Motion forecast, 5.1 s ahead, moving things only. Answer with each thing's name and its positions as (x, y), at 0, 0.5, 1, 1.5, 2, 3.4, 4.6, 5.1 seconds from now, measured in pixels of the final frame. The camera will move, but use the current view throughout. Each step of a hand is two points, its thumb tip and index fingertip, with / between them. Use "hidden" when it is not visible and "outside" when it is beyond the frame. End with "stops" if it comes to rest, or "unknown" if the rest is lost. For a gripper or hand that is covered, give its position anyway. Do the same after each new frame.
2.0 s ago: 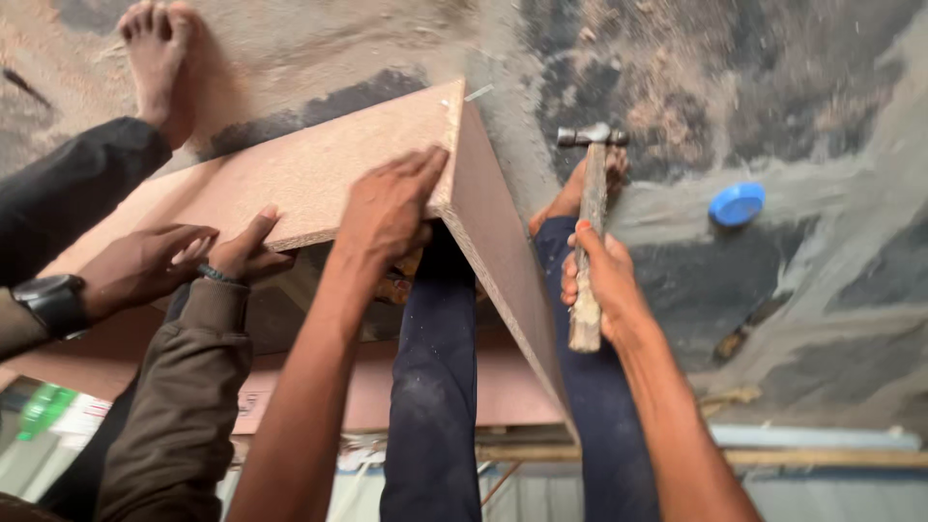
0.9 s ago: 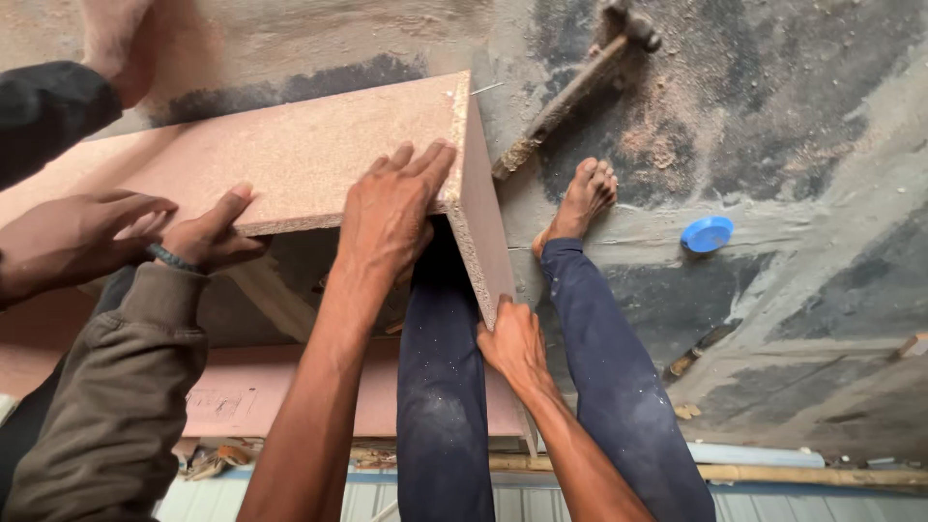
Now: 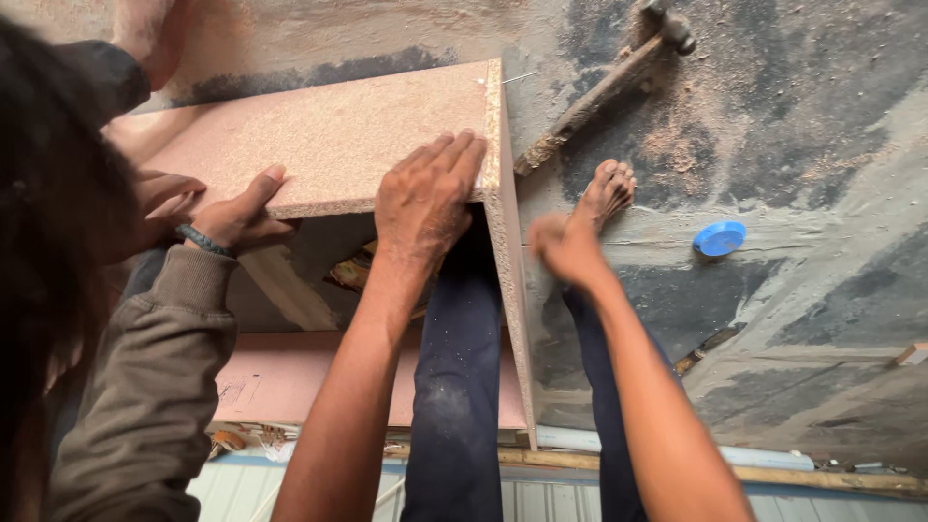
ball-peen hammer with wooden handle: (609, 87) (621, 97) (653, 113) (633, 112) (547, 74) (533, 114) (626, 132) (654, 148)
left hand: (451, 188)/(479, 135) (456, 194)/(480, 144) (459, 174)/(476, 148) (474, 175)/(483, 158) (475, 177)/(486, 154) (486, 121)/(462, 130) (473, 128)/(457, 109) (504, 58)/(498, 74)
right hand: (531, 236)/(520, 233) (570, 113)/(609, 99) (649, 123)/(624, 146) (620, 142)/(609, 165) (554, 137)/(590, 136) (513, 146)/(537, 151) (576, 159)/(577, 178) (595, 178)/(585, 189)

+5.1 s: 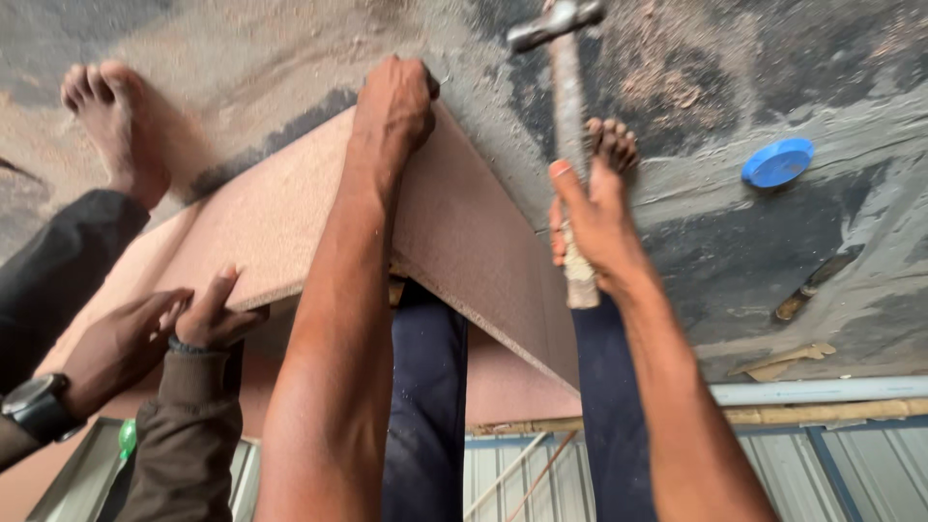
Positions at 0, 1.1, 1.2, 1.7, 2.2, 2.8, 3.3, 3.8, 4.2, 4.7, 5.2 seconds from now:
ball-peen hammer with wooden handle: (570, 138) (531, 148) (594, 117) (696, 99) (607, 216) (615, 206) (520, 135) (480, 58) (527, 76) (619, 128) (675, 130)
left hand: (426, 63)/(428, 80) (403, 134)/(398, 106) (400, 135)/(391, 104) (401, 148)/(393, 105) (334, 188)/(351, 135) (344, 241)/(350, 231) (400, 248)/(407, 160) (421, 251)/(428, 154) (420, 249)/(426, 155) (402, 258)/(419, 157) (403, 253)/(419, 157)
right hand: (556, 164)/(556, 174) (530, 169)/(535, 188) (581, 136)/(578, 162) (660, 116)/(620, 162) (590, 228)/(585, 246) (599, 223)/(594, 239) (509, 165)/(531, 181) (475, 105)/(521, 84) (512, 110)/(529, 112) (620, 152)/(611, 168) (645, 138)/(621, 174)

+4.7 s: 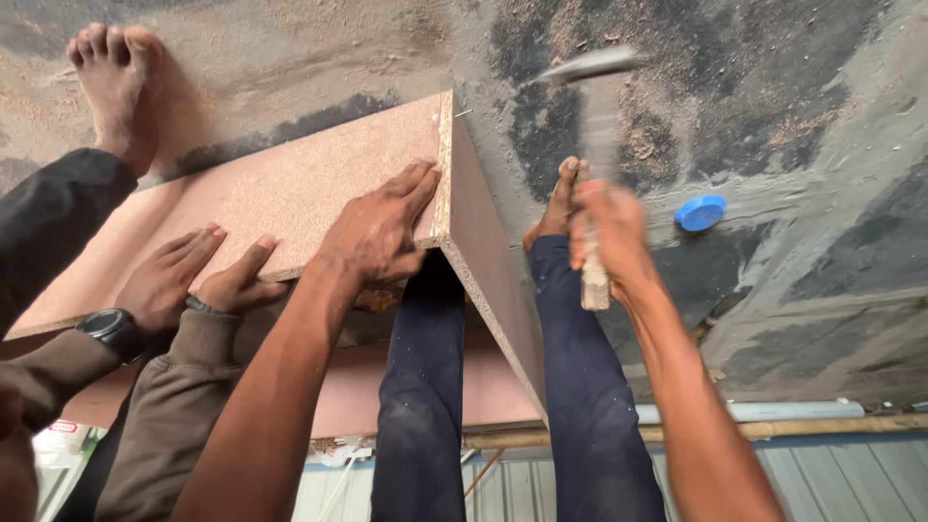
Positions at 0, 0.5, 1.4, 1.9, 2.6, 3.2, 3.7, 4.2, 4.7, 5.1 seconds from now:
ball-peen hammer with wooden handle: (597, 167) (639, 175) (662, 192) (522, 189) (610, 188) (501, 200) (550, 318) (548, 305) (564, 293) (598, 314)
left hand: (403, 254)/(430, 166) (404, 249)/(430, 166) (403, 252)/(426, 168) (408, 252)/(428, 164) (398, 253)/(418, 170) (398, 255)/(418, 172) (407, 296)/(380, 257) (378, 181)/(403, 135) (378, 329)/(395, 327) (431, 306)/(435, 303)
right hand: (597, 186)/(587, 198) (617, 177)/(593, 204) (639, 198)/(614, 207) (560, 179)/(547, 200) (567, 200)/(552, 213) (484, 214)/(492, 227) (541, 323)/(537, 335) (545, 306)/(536, 320) (561, 297)/(558, 314) (583, 277)/(584, 299)

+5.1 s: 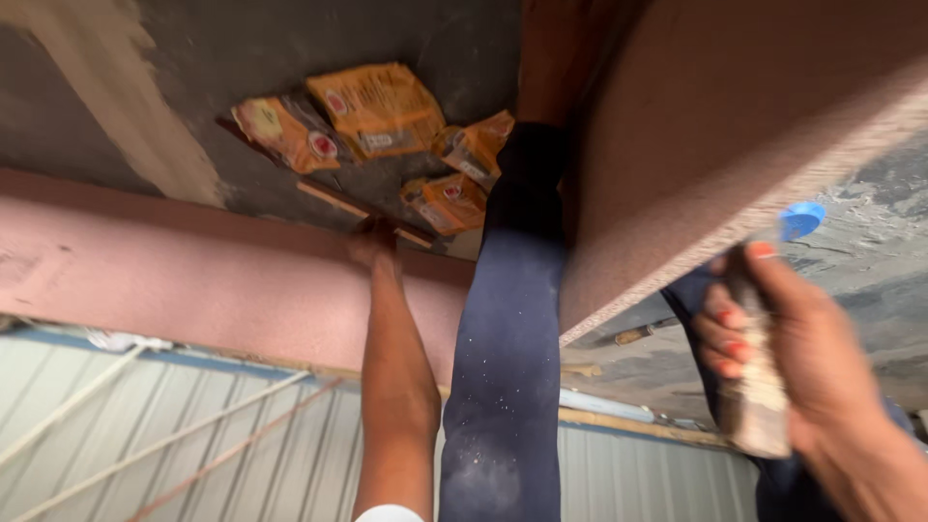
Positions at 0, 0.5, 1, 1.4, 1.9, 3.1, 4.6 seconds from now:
ball-peen hammer with wooden handle: (751, 312) (777, 321) (638, 262) (632, 212) (696, 183) (866, 166) (753, 120)
left hand: (380, 195)/(384, 193) (400, 202)/(396, 196) (540, 297)/(556, 210) outside outside outside outside
right hand: (756, 248)/(727, 280) (790, 252)/(757, 280) (636, 256)/(605, 266) (626, 209)/(596, 219) (693, 191)/(651, 204) (873, 184)/(766, 232) (741, 155)/(676, 200)

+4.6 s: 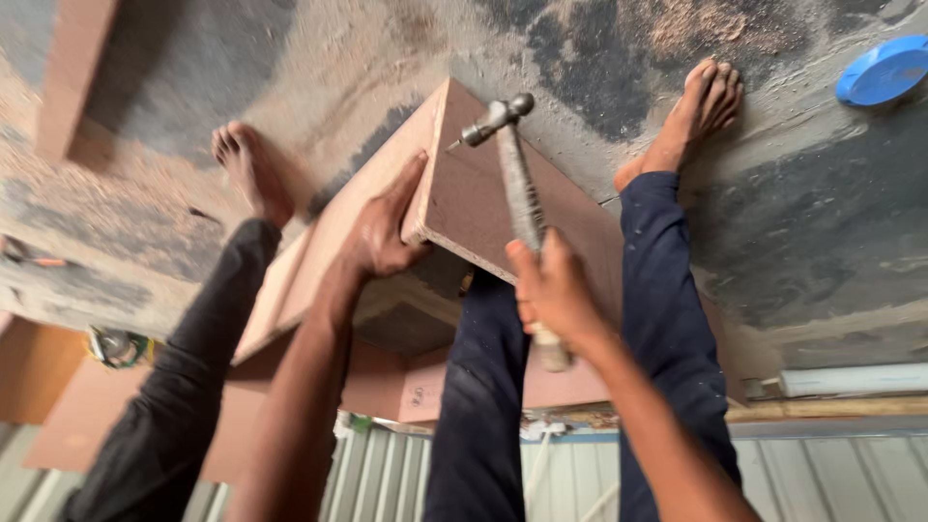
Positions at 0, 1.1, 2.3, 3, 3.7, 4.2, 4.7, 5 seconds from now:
ball-peen hammer with wooden handle: (525, 218) (739, 253) (661, 214) (597, 204) (628, 203) (805, 188) (833, 219) (659, 185)
left hand: (423, 249)/(421, 154) (383, 245)/(386, 227) (452, 236)/(426, 184) (449, 225)/(433, 199) (463, 233)/(434, 198) (451, 219)/(432, 198) (453, 238)/(427, 202) (447, 229)/(425, 199)
right hand: (512, 246)/(525, 265) (710, 276)/(698, 288) (635, 245)/(632, 256) (563, 245)/(566, 266) (600, 236)/(588, 257) (653, 229)/(627, 244) (699, 222)/(668, 236) (605, 229)/(598, 250)

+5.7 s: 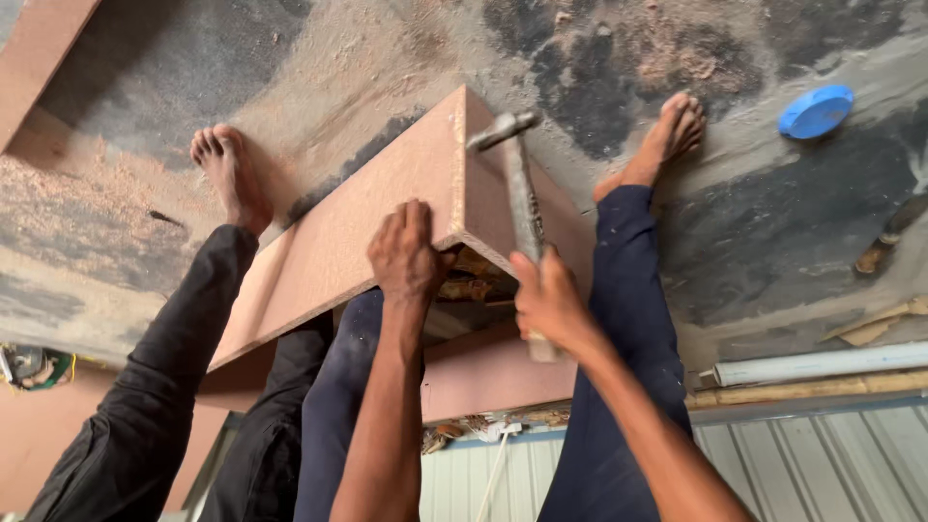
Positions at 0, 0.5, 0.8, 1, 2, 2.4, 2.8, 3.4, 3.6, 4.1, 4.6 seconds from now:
ball-peen hammer with wooden handle: (526, 225) (571, 278) (578, 258) (580, 260) (583, 258) (585, 246) (693, 260) (868, 301) (905, 278) outside (801, 365)
left hand: (447, 245)/(423, 216) (469, 253)/(444, 169) (465, 106)/(470, 79) (466, 90)/(471, 66) (202, 135)/(236, 128) (213, 142)/(246, 132) (336, 352)/(346, 345) (460, 429)/(483, 454) (547, 424)/(560, 432) (771, 463)/(792, 469) outside
right hand: (513, 249)/(524, 262) (559, 293)/(555, 311) (575, 267)/(564, 287) (579, 269)/(566, 288) (583, 263)/(570, 281) (586, 252)/(574, 267) (697, 268)/(671, 282) (847, 309)/(846, 321) (888, 291)/(896, 303) outside (826, 384)/(843, 376)

